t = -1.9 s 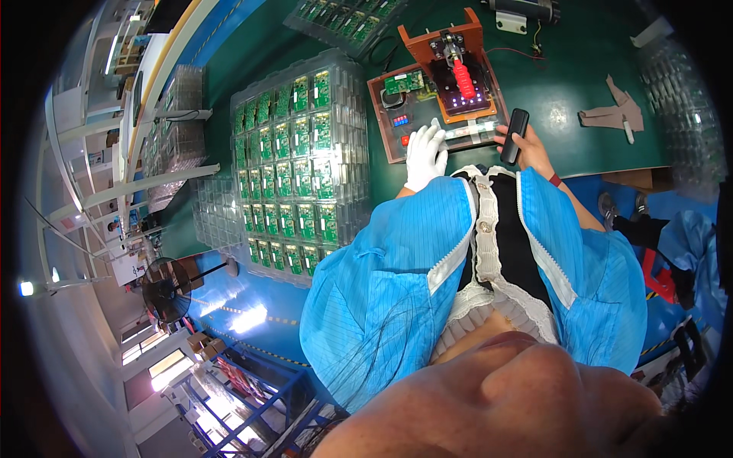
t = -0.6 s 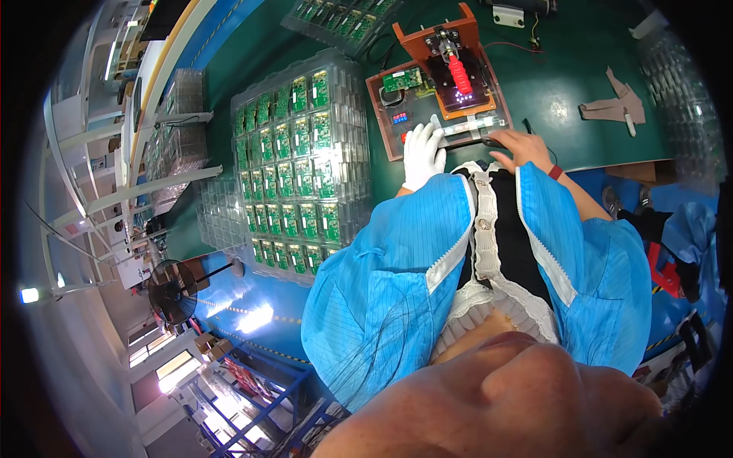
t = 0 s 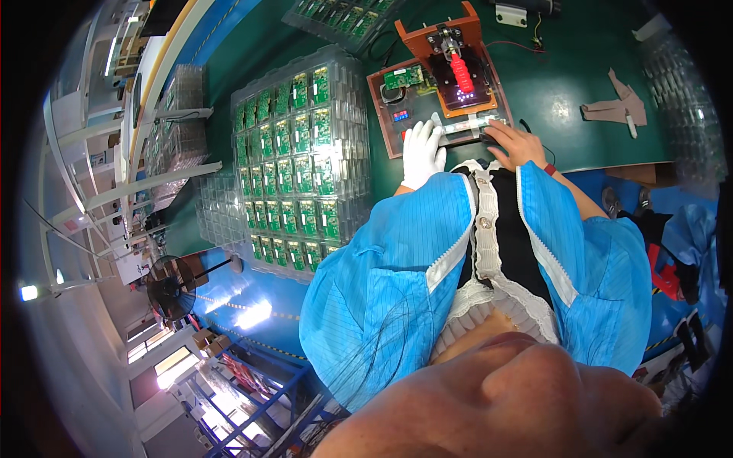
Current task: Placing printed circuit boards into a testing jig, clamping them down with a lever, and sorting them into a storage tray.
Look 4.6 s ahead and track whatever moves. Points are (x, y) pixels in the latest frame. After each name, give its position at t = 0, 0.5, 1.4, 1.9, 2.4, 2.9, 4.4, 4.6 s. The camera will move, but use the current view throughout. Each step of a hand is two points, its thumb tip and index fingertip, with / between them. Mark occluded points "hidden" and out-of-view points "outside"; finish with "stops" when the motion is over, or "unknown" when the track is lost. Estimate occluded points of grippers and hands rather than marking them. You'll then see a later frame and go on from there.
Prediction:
black remote control: (490, 139) (487, 139) (521, 130) (521, 130) (521, 131) (504, 137) (483, 142) (480, 141)
right hand: (496, 147)/(490, 129) (495, 146)/(491, 130) (509, 123)/(506, 118) unknown

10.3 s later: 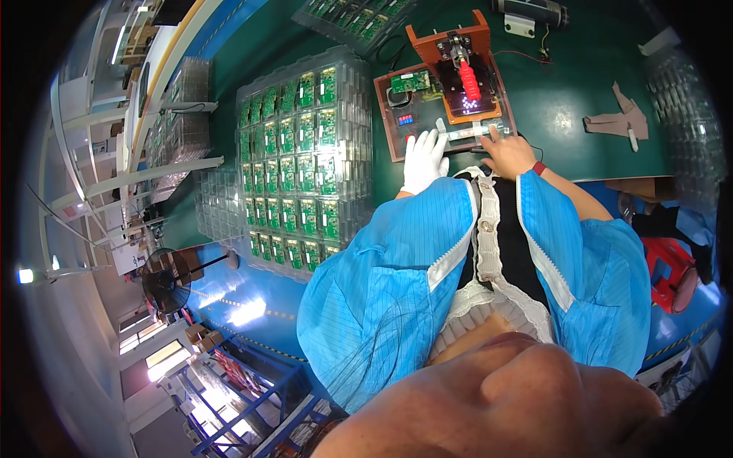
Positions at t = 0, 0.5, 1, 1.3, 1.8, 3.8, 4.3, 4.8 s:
black remote control: (481, 150) (486, 146) (491, 142) (497, 147) (500, 148) stops

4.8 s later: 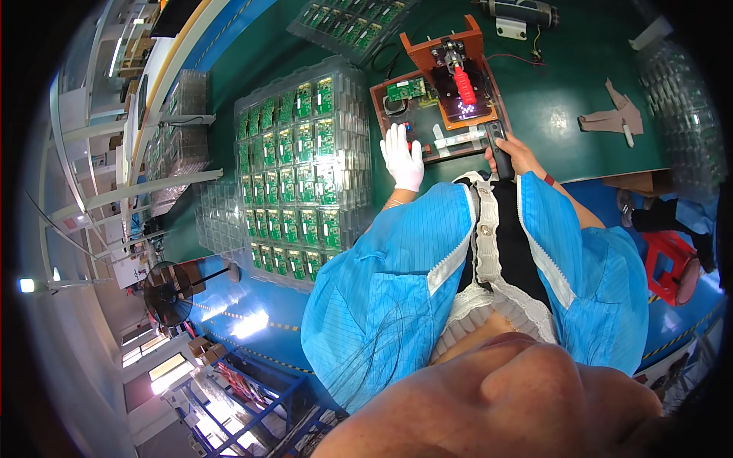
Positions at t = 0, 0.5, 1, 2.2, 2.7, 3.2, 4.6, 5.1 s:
black remote control: (499, 149) (499, 149) (500, 149) (528, 120) (509, 123) (514, 131) (485, 43) outside
red-handled clamp lever: (464, 86) (464, 86) (464, 86) (464, 86) (464, 86) (464, 86) (463, 40) (453, 3)
green circuit board: (467, 109) (467, 109) (467, 109) (467, 109) (467, 109) (467, 109) hidden (482, 116)
right hand: (499, 139)/(490, 135) (497, 140)/(489, 135) (499, 135)/(489, 136) (519, 124)/(519, 112) (507, 135)/(502, 115) (510, 139)/(509, 125) (456, 49)/(448, 27) outside

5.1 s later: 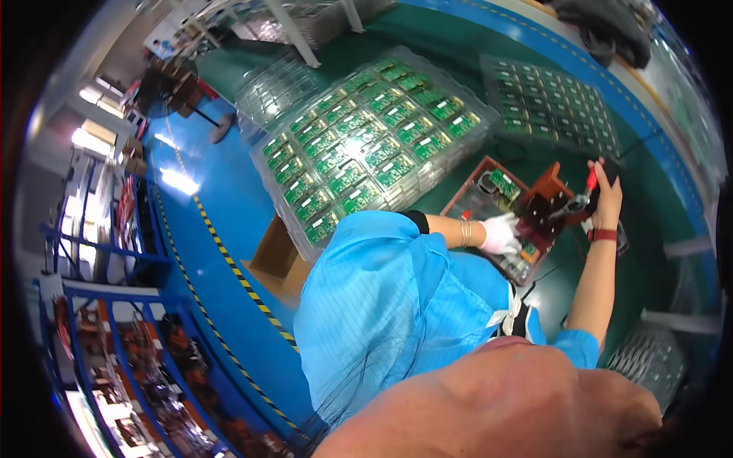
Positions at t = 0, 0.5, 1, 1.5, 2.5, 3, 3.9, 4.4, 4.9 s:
red-handled clamp lever: (592, 179) (591, 172) (593, 175) (596, 187) (589, 180) (590, 182) (587, 181) (580, 167) (578, 167)
green circuit board: (527, 250) (524, 240) (346, 96) hidden hidden hidden hidden hidden hidden
green circuit board: hidden hidden hidden hidden (394, 76) (396, 72) (459, 107) (480, 196) (497, 201)
left hand: (511, 251)/(515, 247) (501, 237)/(513, 238) (348, 103)/(353, 90) (361, 93)/(362, 82) (422, 96)/(422, 93) (408, 85)/(406, 82) (452, 113)/(456, 107) (475, 200)/(477, 196) (476, 204)/(485, 193)
right hand: (596, 165)/(595, 158) (595, 159)/(593, 155) (597, 162)/(597, 156) (600, 169)/(600, 166) (596, 164)/(595, 161) (596, 166)/(594, 163) (596, 166)/(593, 162) (588, 158)/(585, 157) (583, 159)/(579, 160)

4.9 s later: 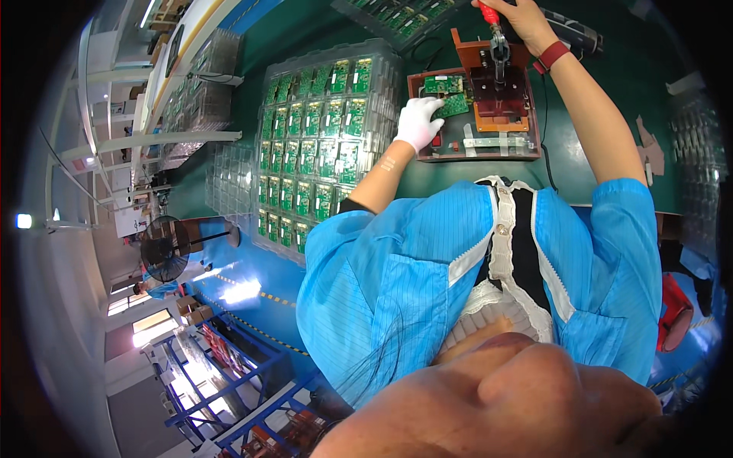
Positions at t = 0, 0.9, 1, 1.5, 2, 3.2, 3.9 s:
red-handled clamp lever: (488, 11) (483, 19) (471, 15) (471, 16) (472, 16) (503, 18) (510, 88)
green circuit board: (452, 105) (486, 114) (490, 115) (508, 121) stops
left hand: (438, 123)/(437, 107) (486, 127)/(492, 114) (489, 126)/(496, 114) (491, 129)/(498, 118) (495, 138)/(498, 119) (502, 139)/(503, 125) (430, 137)/(423, 122)
right hand: (480, 3)/(478, 6) (469, 1)/(469, 8) outside/(465, 5) outside/(463, 6) (463, 2)/(463, 9) (499, 11)/(496, 16) (517, 114)/(507, 97)

